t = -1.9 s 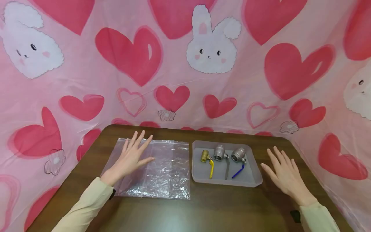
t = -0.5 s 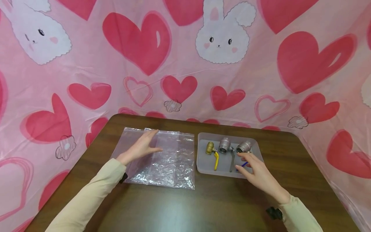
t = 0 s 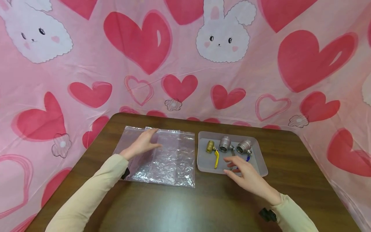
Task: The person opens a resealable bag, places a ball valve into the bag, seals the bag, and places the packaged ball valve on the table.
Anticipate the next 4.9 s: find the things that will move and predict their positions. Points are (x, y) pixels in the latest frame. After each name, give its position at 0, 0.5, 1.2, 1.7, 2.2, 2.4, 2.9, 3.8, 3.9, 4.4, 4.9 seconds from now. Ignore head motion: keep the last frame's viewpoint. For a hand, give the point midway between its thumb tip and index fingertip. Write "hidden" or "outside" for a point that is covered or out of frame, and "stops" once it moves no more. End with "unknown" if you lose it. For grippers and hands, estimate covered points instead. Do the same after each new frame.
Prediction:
left hand: (159, 137) (160, 136) (160, 134) (160, 133) (159, 133) (159, 133) (161, 134) (160, 135) (160, 135) (156, 136) (150, 134)
right hand: (224, 167) (210, 180) (198, 182) (196, 181) (196, 180) (195, 180) stops

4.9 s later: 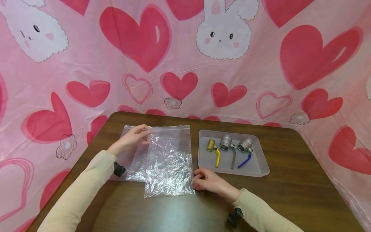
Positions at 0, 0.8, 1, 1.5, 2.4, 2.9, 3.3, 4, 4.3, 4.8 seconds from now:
clear resealable plastic bag: (170, 160) (176, 166) (179, 167) (188, 174) (194, 183) (198, 187) (199, 191) stops
left hand: (150, 133) (156, 136) (158, 137) (165, 140) (173, 150) (179, 157) (185, 165) (187, 169) (188, 168) (191, 170)
right hand: (193, 179) (199, 191) (202, 194) (212, 198) (219, 185) (224, 176) (226, 177) (225, 167) (223, 169) (222, 170)

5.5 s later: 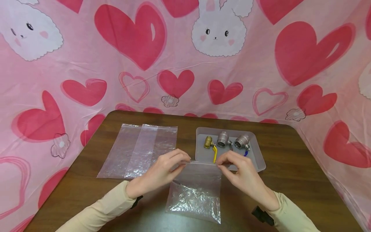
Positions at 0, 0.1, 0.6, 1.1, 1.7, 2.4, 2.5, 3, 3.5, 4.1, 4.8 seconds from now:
left hand: (188, 165) (187, 165) (189, 168) (191, 168) (194, 171) (194, 173) (194, 172) (195, 172) (195, 174) (196, 175) (194, 170)
right hand: (218, 167) (218, 167) (218, 169) (213, 169) (203, 168) (202, 171) (201, 171) (202, 169) (202, 170) (203, 170) (205, 168)

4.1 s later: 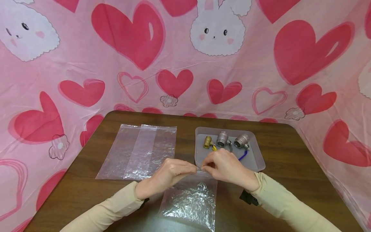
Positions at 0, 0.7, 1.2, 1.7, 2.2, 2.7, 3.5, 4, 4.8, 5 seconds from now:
left hand: (196, 176) (194, 171) (193, 172) (195, 173) (195, 174) (195, 173) (190, 171) (188, 168) (185, 169) (185, 172)
right hand: (202, 170) (205, 168) (204, 171) (204, 173) (205, 173) (206, 173) (209, 173) (211, 171) (215, 171) (216, 169)

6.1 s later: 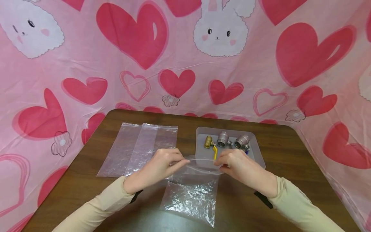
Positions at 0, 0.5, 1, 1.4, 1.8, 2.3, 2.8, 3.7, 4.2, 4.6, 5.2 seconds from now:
clear resealable plastic bag: (192, 190) (192, 190) (195, 192) (197, 192) stops
right hand: (218, 170) (217, 174) (219, 173) (220, 174) (220, 173) (219, 169) (236, 148) (248, 143) (248, 142) (247, 144) (245, 142)

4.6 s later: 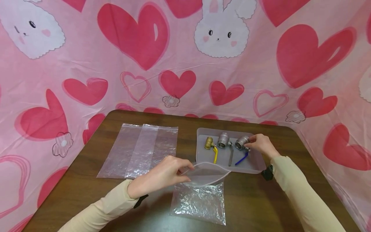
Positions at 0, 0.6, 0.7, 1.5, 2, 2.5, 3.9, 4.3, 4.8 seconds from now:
silver ball valve with blue handle: (243, 146) (241, 146) (240, 146) (241, 146) (239, 147) (239, 148) (239, 146) (240, 145) (236, 141)
right hand: (248, 145) (245, 143) (246, 144) (247, 151) (247, 151) (246, 151) (243, 144) (245, 142) (242, 139)

